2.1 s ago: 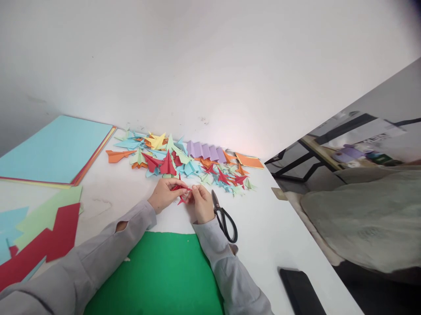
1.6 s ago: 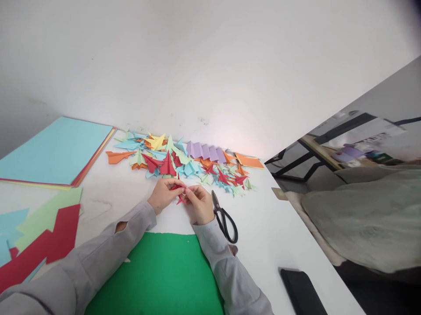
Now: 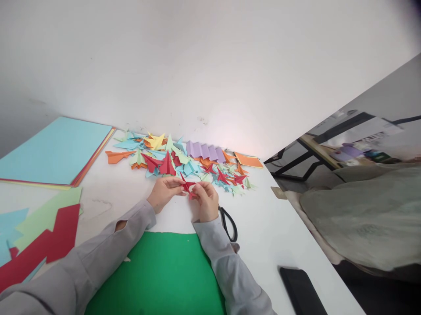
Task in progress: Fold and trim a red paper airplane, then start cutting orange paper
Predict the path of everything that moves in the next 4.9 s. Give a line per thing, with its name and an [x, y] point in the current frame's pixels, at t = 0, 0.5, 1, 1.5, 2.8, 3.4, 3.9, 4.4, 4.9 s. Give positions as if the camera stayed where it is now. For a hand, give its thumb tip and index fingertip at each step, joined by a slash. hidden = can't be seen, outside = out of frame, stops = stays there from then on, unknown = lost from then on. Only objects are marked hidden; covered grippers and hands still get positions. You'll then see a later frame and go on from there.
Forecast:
right hand: [196, 184]/[197, 185] [189, 189]/[186, 190] [191, 188]/[187, 188] [192, 187]/[187, 186] [194, 187]/[190, 185] [192, 187]/[189, 187] [193, 186]/[191, 187] [194, 186]/[191, 186] [198, 184]/[196, 183]

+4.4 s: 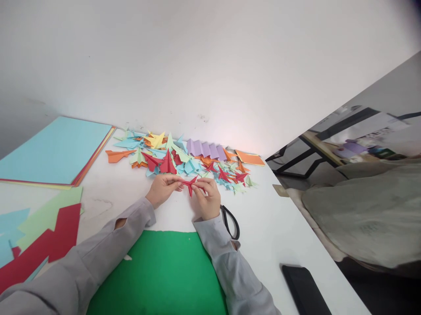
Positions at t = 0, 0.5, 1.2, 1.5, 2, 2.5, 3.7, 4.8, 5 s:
small red paper airplane: [190, 186] [194, 182] [192, 182] [191, 183] [190, 183] [192, 182] [241, 183] [238, 162] [231, 170]
left hand: [185, 183]/[184, 182] [189, 187]/[185, 184] [191, 194]/[189, 193] [192, 196]/[188, 195] [193, 194]/[187, 193] [192, 196]/[188, 192] [181, 180]/[179, 181] stops
right hand: [194, 184]/[192, 185] [199, 182]/[197, 182] [197, 183]/[195, 182] [196, 184]/[194, 183] [196, 184]/[193, 183] [198, 183]/[195, 182] [246, 188]/[245, 187] [241, 160]/[239, 161] [236, 163]/[235, 164]

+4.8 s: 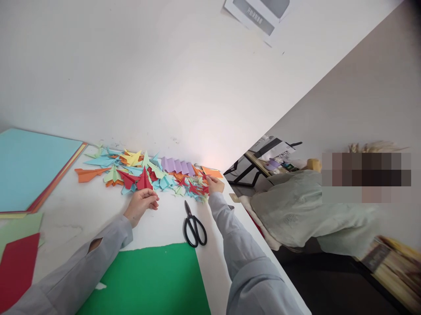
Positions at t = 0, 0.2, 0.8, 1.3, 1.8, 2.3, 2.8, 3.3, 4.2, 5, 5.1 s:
small red paper airplane: [205, 178] [199, 184] [199, 184] hidden hidden hidden hidden hidden hidden hidden hidden
left hand: [160, 196]/[157, 197] [160, 196]/[157, 197] [159, 196]/[157, 197] [159, 197]/[157, 198] [159, 197]/[157, 199] [160, 197]/[158, 199] [161, 197]/[158, 199] [161, 197]/[157, 199] [174, 208]/[162, 211] [24, 207]/[24, 209] [23, 205]/[19, 204]
right hand: [206, 176]/[205, 177] [203, 178]/[203, 179] [197, 198]/[193, 208] [200, 183]/[197, 185] [199, 184]/[198, 185] [199, 178]/[198, 179] [196, 175]/[195, 175] [190, 193]/[189, 197] [148, 225]/[147, 231] [150, 229]/[149, 235] [151, 229]/[149, 235]

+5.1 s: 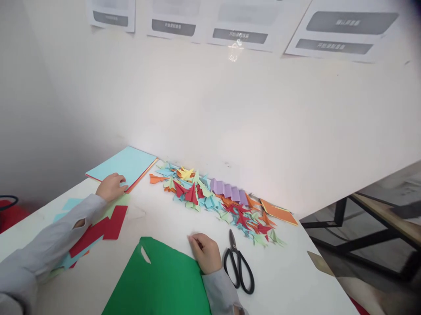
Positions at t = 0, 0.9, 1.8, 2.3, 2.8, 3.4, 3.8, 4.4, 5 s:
right hand: [191, 236]/[189, 242] [190, 237]/[188, 243] [189, 237]/[188, 241] [189, 238]/[189, 240] [189, 238]/[189, 240] [190, 238]/[189, 241] [187, 234]/[186, 240] [133, 190]/[131, 187] [128, 191]/[129, 186]

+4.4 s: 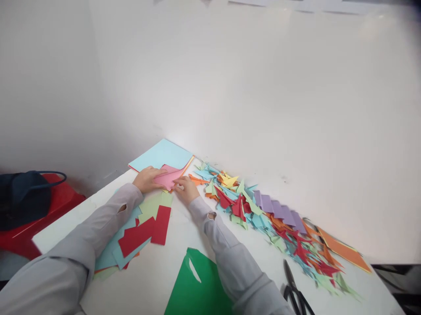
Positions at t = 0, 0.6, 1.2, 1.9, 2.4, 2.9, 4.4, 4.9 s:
left hand: [166, 188]/[167, 172] [164, 187]/[167, 172] [165, 185]/[167, 173] [164, 185]/[167, 175] [164, 176]/[159, 182] [164, 176]/[156, 181] [162, 175]/[160, 176] [159, 179]/[165, 177]
right hand: [173, 188]/[171, 184] [166, 187]/[166, 182] [169, 171]/[169, 178] [166, 166]/[168, 176] [169, 168]/[168, 176] [169, 171]/[168, 177] [169, 176]/[168, 181] [168, 178]/[168, 183]

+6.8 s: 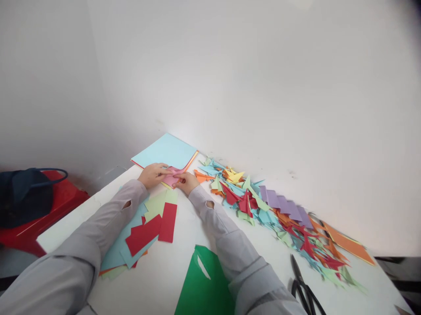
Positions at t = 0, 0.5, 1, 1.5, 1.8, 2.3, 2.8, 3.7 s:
left hand: [167, 175]/[173, 173] [169, 174]/[172, 171] [167, 170]/[172, 167] [168, 171]/[172, 169] [170, 172]/[172, 171] [171, 179]/[172, 171] [169, 187]/[174, 171] [168, 170]/[171, 166]
right hand: [172, 185]/[172, 177] [181, 176]/[179, 178] [175, 182]/[175, 181] [177, 171]/[173, 172] [177, 178]/[176, 176] [175, 175]/[176, 176] [180, 170]/[177, 173] [174, 188]/[173, 183]

